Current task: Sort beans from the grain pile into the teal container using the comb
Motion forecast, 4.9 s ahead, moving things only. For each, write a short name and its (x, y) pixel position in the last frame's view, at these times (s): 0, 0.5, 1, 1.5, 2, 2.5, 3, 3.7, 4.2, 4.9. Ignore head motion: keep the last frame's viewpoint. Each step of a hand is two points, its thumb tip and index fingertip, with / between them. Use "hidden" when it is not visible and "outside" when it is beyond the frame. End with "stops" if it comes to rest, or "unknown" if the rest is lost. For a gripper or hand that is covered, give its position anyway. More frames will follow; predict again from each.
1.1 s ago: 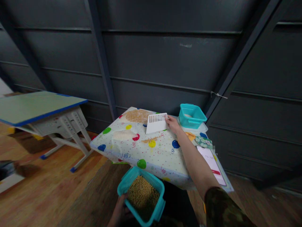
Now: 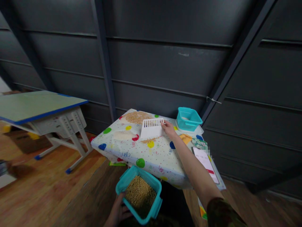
white plastic comb: (152, 129) (150, 130) (151, 130) (151, 131) (154, 128) (159, 128) stops
right hand: (160, 122)/(159, 123) (159, 125)/(158, 125) (161, 126)/(160, 126) (161, 126)/(159, 125) (164, 124)/(163, 124) (168, 124)/(167, 123) stops

